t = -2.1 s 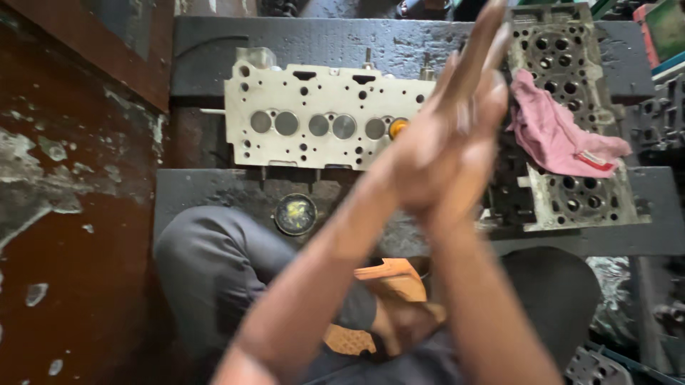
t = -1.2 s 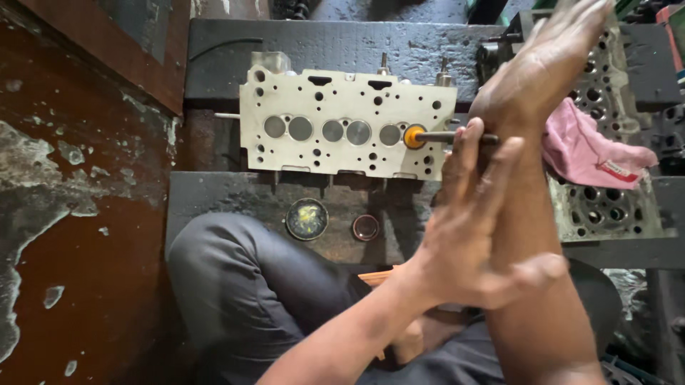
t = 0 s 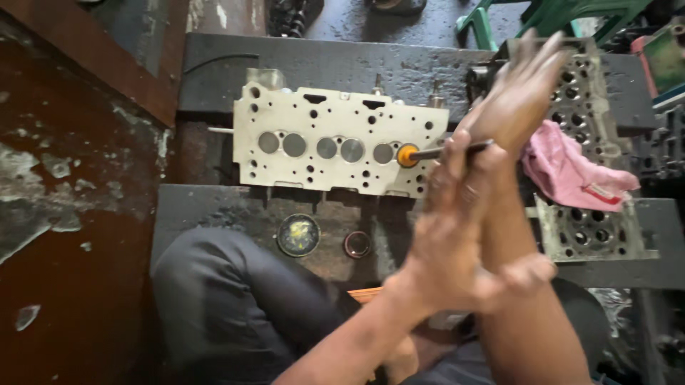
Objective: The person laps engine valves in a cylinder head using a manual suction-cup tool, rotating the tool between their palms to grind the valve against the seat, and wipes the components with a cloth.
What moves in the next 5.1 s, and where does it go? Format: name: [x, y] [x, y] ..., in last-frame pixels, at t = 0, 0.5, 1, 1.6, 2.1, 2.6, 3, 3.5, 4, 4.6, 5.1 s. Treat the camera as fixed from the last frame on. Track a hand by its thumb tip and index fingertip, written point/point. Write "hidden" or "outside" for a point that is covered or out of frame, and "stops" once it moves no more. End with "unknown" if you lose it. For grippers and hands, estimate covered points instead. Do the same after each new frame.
valve lapping stick with orange suction cup: [430, 153] [415, 150] [410, 151] [405, 152] [417, 152] [425, 156] [422, 151] [429, 156] [423, 154] [428, 150] [427, 157]
left hand: [526, 233]/[470, 136] [489, 161]/[449, 79] [460, 93]/[436, 25] [491, 144]/[455, 64] [498, 215]/[456, 121] [487, 230]/[449, 151] [327, 29]/outside [286, 36]/[274, 27] [319, 51]/[305, 38] [326, 53]/[313, 33] [327, 58]/[314, 33]
right hand: [558, 54]/[535, 22] [533, 58]/[513, 25] [455, 131]/[448, 87] [480, 99]/[489, 65] [520, 57]/[516, 30] [548, 61]/[529, 29] [448, 165]/[451, 143] [456, 165]/[469, 158] [468, 168]/[474, 168] [483, 160]/[480, 162] [464, 172]/[454, 165]

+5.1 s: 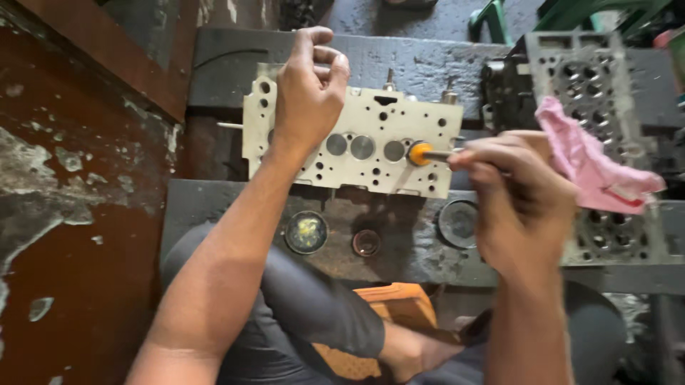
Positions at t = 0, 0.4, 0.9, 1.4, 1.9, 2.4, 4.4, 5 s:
valve lapping stick with orange suction cup: [439, 156] [451, 155] [443, 148] [442, 153] [459, 156] [436, 148] [431, 155] [409, 141]
left hand: [341, 53]/[328, 28] [347, 57]/[335, 30] [351, 56]/[338, 27] [357, 62]/[347, 34] [357, 63]/[345, 35] [359, 65]/[348, 36] [522, 125]/[522, 53] [516, 109]/[475, 9]
right hand: [476, 172]/[467, 165] [481, 168]/[493, 161] [465, 152]/[487, 154] [484, 164]/[491, 154] [484, 161]/[472, 153] [475, 155]/[469, 154] [497, 98]/[478, 53] [494, 116]/[483, 80]

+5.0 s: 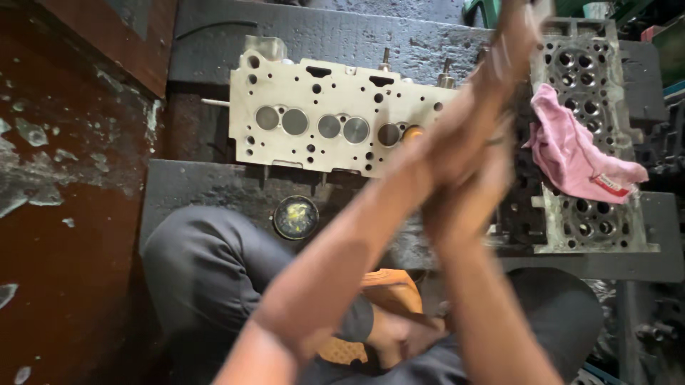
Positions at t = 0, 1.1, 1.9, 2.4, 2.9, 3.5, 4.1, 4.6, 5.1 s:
valve lapping stick with orange suction cup: [413, 135] [424, 132] [439, 127] [419, 133] [463, 152] [446, 153] [455, 148] [461, 148] [435, 140]
left hand: [538, 107]/outside [491, 134]/[471, 66] [515, 203]/[480, 108] [513, 136]/[497, 55] [490, 82]/[474, 12] [380, 77]/[350, 35] [353, 54]/[339, 32] [367, 67]/[356, 45] [372, 71]/[362, 49]
right hand: [502, 111]/[492, 72] [509, 71]/[507, 35] [537, 57]/[538, 21] [509, 108]/[503, 66] [497, 122]/[483, 82] [501, 151]/[488, 145] [491, 161]/[485, 157] [510, 161]/[501, 154] [489, 155]/[482, 152]

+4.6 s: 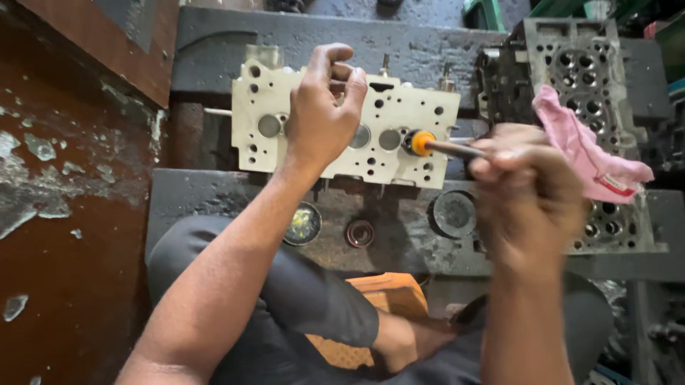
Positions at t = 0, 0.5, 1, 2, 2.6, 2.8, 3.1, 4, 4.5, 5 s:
valve lapping stick with orange suction cup: [452, 150] [426, 143] [444, 143] [443, 143] [441, 144] [449, 148] [431, 139] [432, 146] [435, 143] [440, 246]
metal engine valve: [412, 142] [410, 141] [407, 140] hidden hidden [409, 140] hidden hidden hidden [416, 166]
left hand: [359, 74]/[347, 54] [364, 78]/[354, 58] [366, 81]/[357, 62] [375, 85]/[366, 65] [373, 87]/[365, 71] [373, 84]/[365, 67] [367, 83]/[360, 65] [366, 78]/[357, 61] [364, 80]/[355, 63] [380, 88]/[373, 70]
right hand: [499, 161]/[491, 154] [478, 156]/[472, 153] [483, 154]/[487, 151] [465, 158]/[479, 153] [457, 153]/[478, 146] [461, 159]/[474, 147] [439, 145]/[439, 135] [464, 156]/[462, 142] [461, 147]/[456, 136] [480, 136]/[480, 127]

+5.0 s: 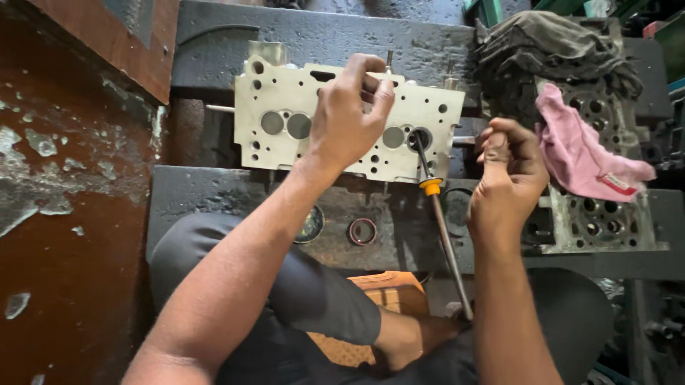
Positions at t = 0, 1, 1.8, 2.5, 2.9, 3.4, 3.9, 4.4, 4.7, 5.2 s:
valve lapping stick with orange suction cup: [447, 244] outside outside outside [582, 179] [530, 150] [493, 134] [448, 141] [430, 139] [445, 142]
metal engine valve: [424, 163] [644, 191] [678, 221] [643, 158] [451, 146] [424, 135] [412, 131] hidden hidden hidden
pink cloth: [584, 154] [602, 158] [604, 237] [588, 181] stops
left hand: [388, 83]/[381, 65] [545, 147]/[558, 122] [640, 232]/[626, 202] [517, 78]/[527, 58] [302, 21]/[297, 11] [286, 5]/[282, 6] [290, 9]/[289, 13] [301, 13]/[301, 11] [332, 30]/[330, 21] [350, 42]/[347, 34]
right hand: [490, 132]/[489, 124] outside outside outside [512, 150]/[511, 153] [466, 132]/[472, 132] [436, 125]/[443, 127] [416, 135]/[427, 119] [458, 151]/[462, 138] [459, 154]/[481, 147]

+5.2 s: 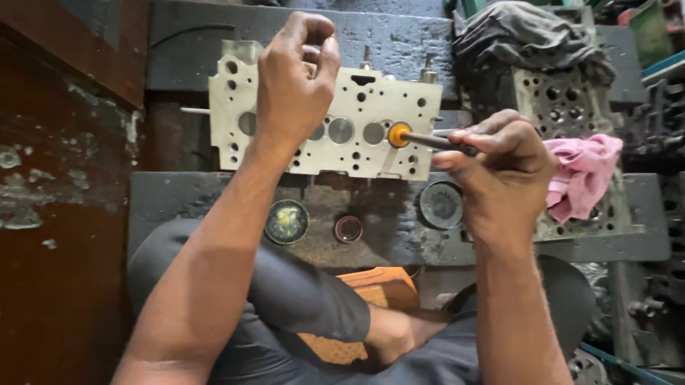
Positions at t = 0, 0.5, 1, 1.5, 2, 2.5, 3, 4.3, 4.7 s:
valve lapping stick with orange suction cup: [432, 141] [424, 141] [414, 141] [398, 130] [396, 135] [413, 144] [417, 134] [407, 137] [405, 137]
left hand: [331, 40]/[328, 32] [335, 47]/[332, 40] [339, 48]/[335, 38] [502, 83]/[497, 10] [513, 71]/outside [508, 201]/[477, 107] [517, 223]/[462, 111] [476, 140]/[453, 57] [466, 134]/[453, 47]
right hand: [447, 153]/[468, 146] [456, 160]/[453, 147] [493, 97]/[482, 140] [532, 84]/[474, 70] [472, 119]/[464, 79] [488, 66]/[505, 23] [526, 33]/outside [492, 82]/[490, 43] [498, 89]/[483, 45]

